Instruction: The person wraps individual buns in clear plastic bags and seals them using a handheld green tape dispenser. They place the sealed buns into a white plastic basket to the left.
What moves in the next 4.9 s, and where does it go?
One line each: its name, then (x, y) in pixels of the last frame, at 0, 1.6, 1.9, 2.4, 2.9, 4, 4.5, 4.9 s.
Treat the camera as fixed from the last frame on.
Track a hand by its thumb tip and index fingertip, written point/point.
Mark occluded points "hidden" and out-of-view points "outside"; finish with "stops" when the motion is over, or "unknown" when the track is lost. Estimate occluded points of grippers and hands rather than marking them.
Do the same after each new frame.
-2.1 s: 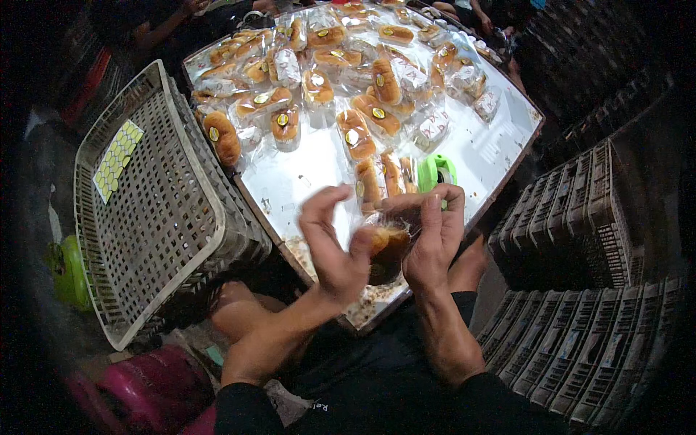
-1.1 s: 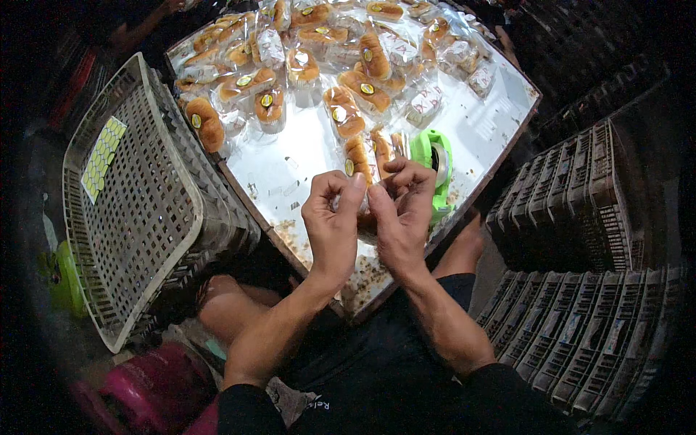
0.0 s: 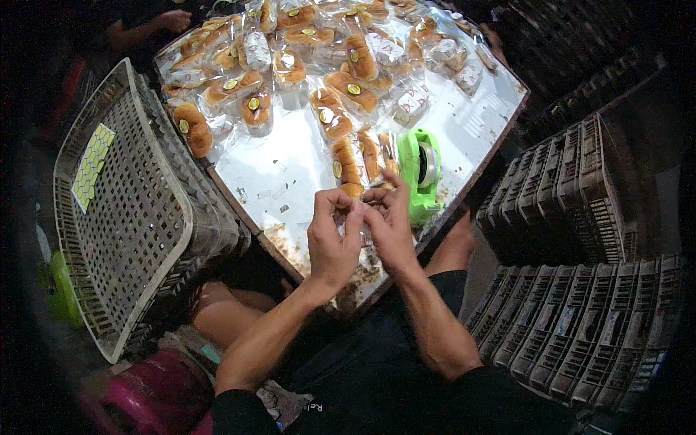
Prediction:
bagged golden bun with yellow sticker: (359, 225) (348, 242) stops
bagged golden bun with yellow sticker: (331, 113) (358, 212) (344, 218) (313, 202) (321, 213) (334, 255) (347, 239) (340, 223)
left hand: (355, 204)/(347, 201) (313, 183)/(318, 189) (299, 186)/(314, 175) (284, 180)/(298, 179) (272, 197)/(291, 191) (321, 177)/(321, 184) (339, 192)/(316, 199) (328, 181)/(310, 189)
right hand: (359, 208)/(365, 180) (409, 201)/(398, 178) (375, 179)/(380, 176) (355, 188)/(358, 174) (347, 209)/(355, 203) (336, 203)/(337, 179) (374, 203)/(392, 184) (437, 198)/(442, 205)

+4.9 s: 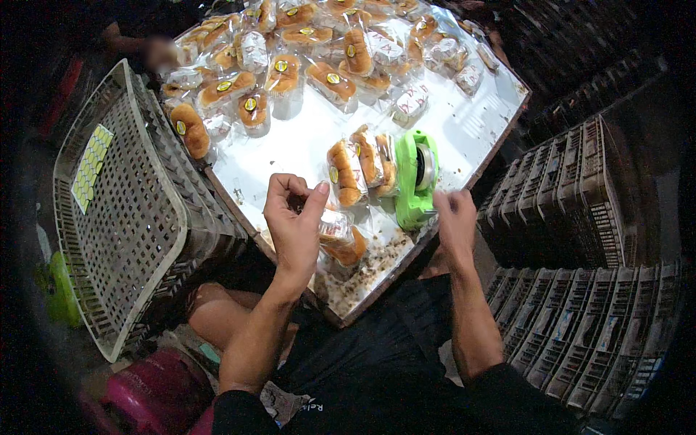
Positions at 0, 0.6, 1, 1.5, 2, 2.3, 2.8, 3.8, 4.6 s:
bagged golden bun with yellow sticker: (335, 226) (341, 239) (351, 231) (304, 150) (321, 158) stops
bagged bun in white printed paper liner: (410, 102) (410, 102) (410, 102) (379, 103) (340, 107) (339, 189) (348, 224) (342, 226) (341, 222)
left hand: (324, 184)/(306, 192) (330, 192)/(317, 202) (345, 184)/(327, 193) (321, 144)/(310, 146) (333, 146)/(311, 131) (314, 146)/(323, 161) (317, 182)/(329, 190) (320, 188)/(317, 183) (343, 185)/(335, 192)
right hand: (436, 201)/(441, 207) (350, 209)/(366, 176) (350, 205)/(351, 175) (381, 112)/(388, 101) (357, 111)/(347, 96) (349, 179)/(363, 145) (393, 181)/(386, 181) (375, 172)/(368, 171) (354, 196)/(360, 191)

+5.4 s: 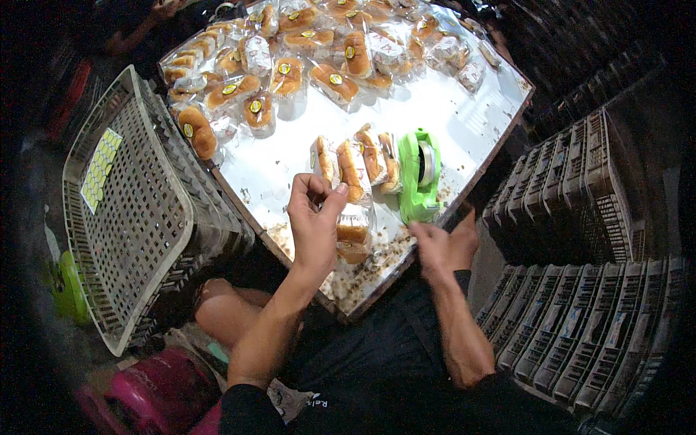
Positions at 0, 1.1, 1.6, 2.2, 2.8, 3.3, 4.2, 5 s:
bagged bun in white printed paper liner: (351, 225) (307, 177) (295, 166) stops
bagged golden bun with yellow sticker: (334, 83) (328, 79) (335, 195) (333, 228) (317, 216) (314, 225) (347, 223) (242, 172)
left hand: (338, 190)/(320, 195) (299, 157)/(298, 168) (299, 167)/(307, 167) (288, 174)/(301, 181) (319, 185)/(325, 191) (323, 184)/(321, 187) (337, 192)/(321, 195) (267, 155)/(244, 149)
right hand: (407, 223)/(407, 229) (333, 98)/(345, 82) (350, 185)/(356, 175) (372, 188)/(372, 184) (334, 195)/(341, 165) (337, 201)/(339, 184) (407, 221)/(406, 227) (281, 142)/(300, 132)

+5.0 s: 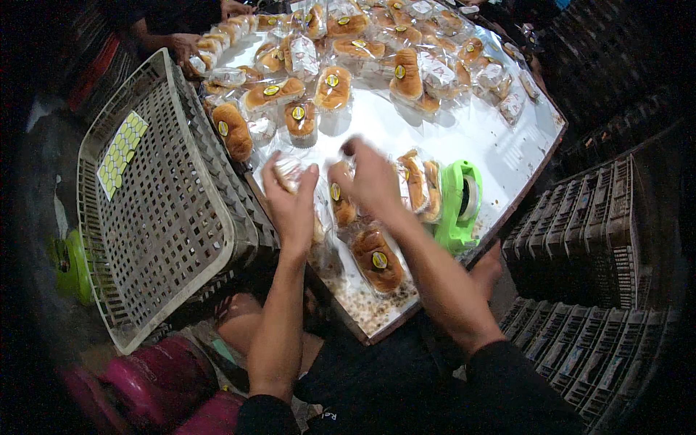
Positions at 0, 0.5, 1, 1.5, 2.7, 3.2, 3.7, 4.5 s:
bagged golden bun with yellow sticker: (296, 190) (329, 210) (329, 210) (329, 210) (329, 210) (329, 210) (329, 210) hidden
bagged golden bun with yellow sticker: (333, 88) (314, 113) (389, 249) (401, 267) (399, 265) (392, 256) (402, 249) (321, 208)
left hand: (319, 170)/(291, 158) (277, 153)/(278, 158) (344, 199)/(352, 206) (360, 225)/(370, 230) (400, 233)/(388, 233) (368, 230)/(347, 223) (383, 224)/(370, 221) (316, 216)/(284, 191)
right hand: (333, 158)/(352, 149) (323, 137)/(334, 113) (419, 209)/(416, 209) (449, 221)/(436, 219) (405, 244)/(413, 237) (469, 230)/(482, 224) (434, 261)/(431, 266) (345, 225)/(352, 204)

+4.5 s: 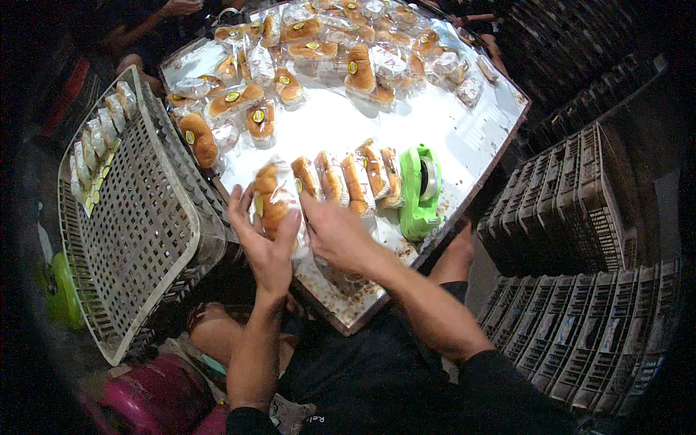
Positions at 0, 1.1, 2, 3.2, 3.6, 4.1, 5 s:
bagged golden bun with yellow sticker: (332, 179) (244, 93) (128, 268) stops
bagged bun in white printed paper liner: (308, 179) (197, 116) (116, 285) stops
bagged golden bun with yellow sticker: hidden (152, 146) (108, 298) stops
bagged golden bun with yellow sticker: (276, 199) (107, 145) (102, 312) stops
bagged golden bun with yellow sticker: (260, 121) (260, 121) (260, 121) (262, 132) (335, 225) (363, 212) (347, 214)
sealed bun in paper liner: (358, 185) (301, 87) (142, 250) stops
sealed bun in paper liner: (375, 170) (332, 48) (156, 229) stops
sealed bun in paper liner: (391, 176) (361, 88) (170, 216) stops
left hand: (272, 206)/(242, 188) (192, 137)/(145, 122) (106, 230)/(108, 232) (283, 140)/(257, 140) (295, 189)/(302, 201) (352, 204)/(343, 208) (252, 157)/(263, 155)
right hand: (304, 216)/(310, 195) (295, 47)/(317, 6) (131, 189)/(133, 166) (344, 206)/(355, 177) (338, 203)/(349, 186) (387, 215)/(398, 217) (346, 223)/(371, 185)

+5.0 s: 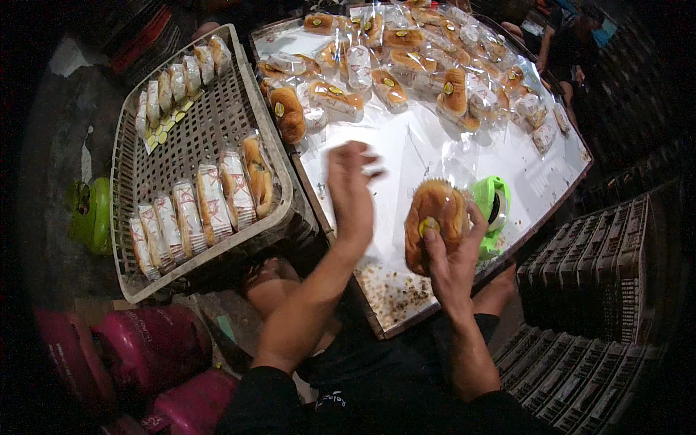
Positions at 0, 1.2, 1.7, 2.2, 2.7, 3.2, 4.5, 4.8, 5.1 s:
bagged golden bun with yellow sticker: (434, 225) (419, 288) (428, 243) (445, 244) (428, 264) (423, 249) (437, 250) (434, 254) (402, 238)
left hand: (360, 147)/(368, 149) (394, 193)/(390, 213) (399, 197)/(399, 181) (431, 242)/(409, 212) (416, 208)/(417, 222) (419, 218)/(406, 226) (423, 217)/(418, 213) (425, 235)/(423, 227) (382, 203)/(379, 186)
right hand: (427, 233)/(457, 204) (404, 276)/(425, 235) (448, 224)/(452, 207) (478, 224)/(473, 223) (422, 237)/(437, 209) (433, 223)/(440, 221) (437, 237)/(439, 234) (431, 241)/(431, 222) (414, 247)/(410, 231)

